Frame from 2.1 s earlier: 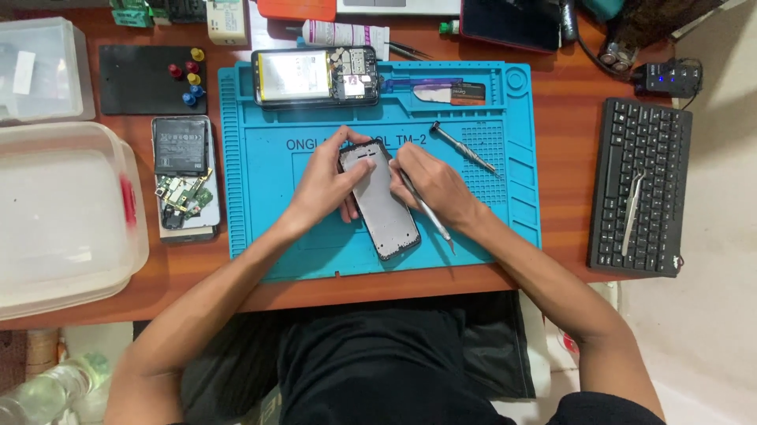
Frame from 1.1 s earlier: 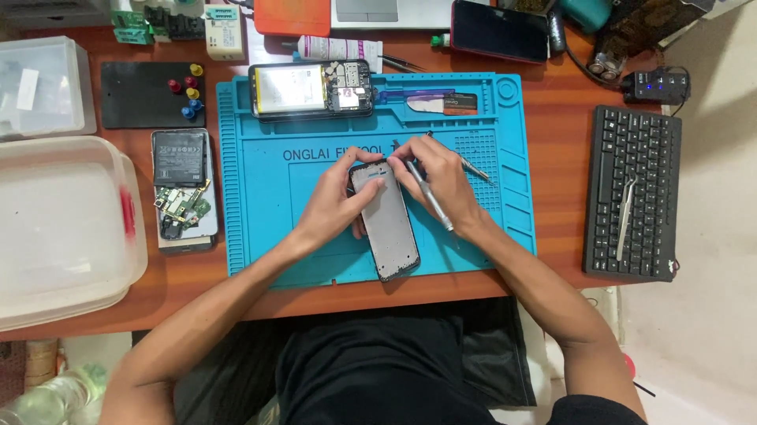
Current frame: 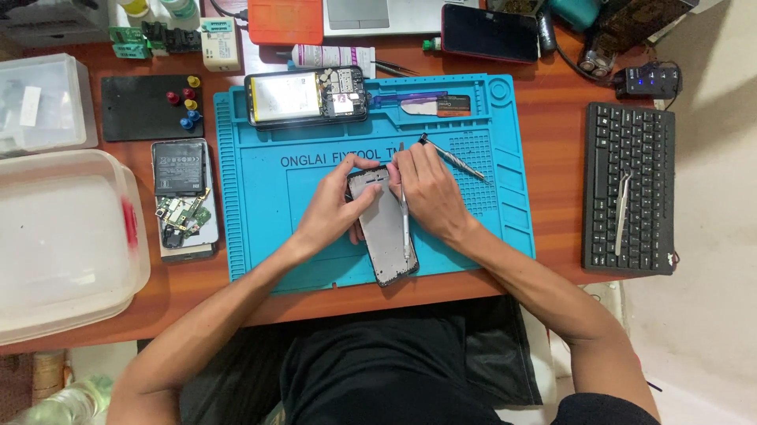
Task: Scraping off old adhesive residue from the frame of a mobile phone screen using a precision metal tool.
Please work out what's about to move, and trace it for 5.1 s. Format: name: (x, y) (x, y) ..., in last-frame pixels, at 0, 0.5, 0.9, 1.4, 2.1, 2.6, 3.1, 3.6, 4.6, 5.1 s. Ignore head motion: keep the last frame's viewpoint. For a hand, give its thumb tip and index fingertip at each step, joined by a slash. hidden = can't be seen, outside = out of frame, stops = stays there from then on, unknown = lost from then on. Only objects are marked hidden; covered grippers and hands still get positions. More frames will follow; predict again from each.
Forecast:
phone screen frame with grey plate: (383, 226) (382, 225) (383, 221) (373, 214) (363, 205) stops
silver precision knife: (405, 205) (407, 205) (437, 177) (464, 154) (419, 190) (419, 195) (417, 198) (411, 201) (412, 208) (416, 212)
left hand: (378, 189)/(383, 168) (377, 187)/(381, 162) (377, 180)/(383, 156) (369, 171)/(376, 150) (359, 173)/(341, 159) (358, 175)/(340, 160) (359, 175)/(343, 162) (360, 176)/(343, 162) (358, 178)/(342, 166) (359, 179)/(342, 168)
right hand: (390, 165)/(398, 170) (390, 164)/(398, 169) (421, 141)/(424, 150) (444, 119)/(446, 108) (390, 171)/(392, 169) (390, 179)/(396, 174) (388, 179)/(392, 177) (383, 178)/(386, 176) (387, 182)/(392, 185) (389, 185)/(393, 188)

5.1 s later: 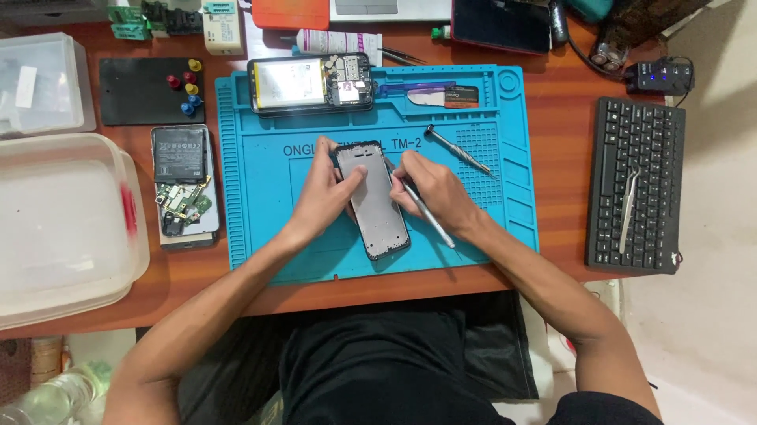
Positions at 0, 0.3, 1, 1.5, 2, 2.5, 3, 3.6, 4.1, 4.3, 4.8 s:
silver precision knife: (421, 205) (420, 206) (420, 196) (420, 191) (420, 195) (426, 213) (425, 217) (418, 196) (420, 176) (426, 172) (426, 178)
left hand: (364, 171)/(347, 159) (364, 168)/(347, 157) (363, 167)/(347, 158) (364, 164)/(349, 153) (367, 166)/(351, 154) (359, 165)/(345, 152) (356, 164)/(342, 153) (359, 162)/(344, 150) (361, 163)/(347, 153) (365, 162)/(351, 150) (377, 165)/(364, 147)
right hand: (395, 177)/(399, 180) (393, 181)/(399, 181) (392, 170)/(397, 173) (388, 167)/(393, 171) (391, 173)/(396, 172) (397, 185)/(401, 188) (392, 192)/(403, 195) (388, 173)/(393, 175) (391, 153)/(392, 149) (400, 147)/(396, 144) (388, 156)/(399, 147)

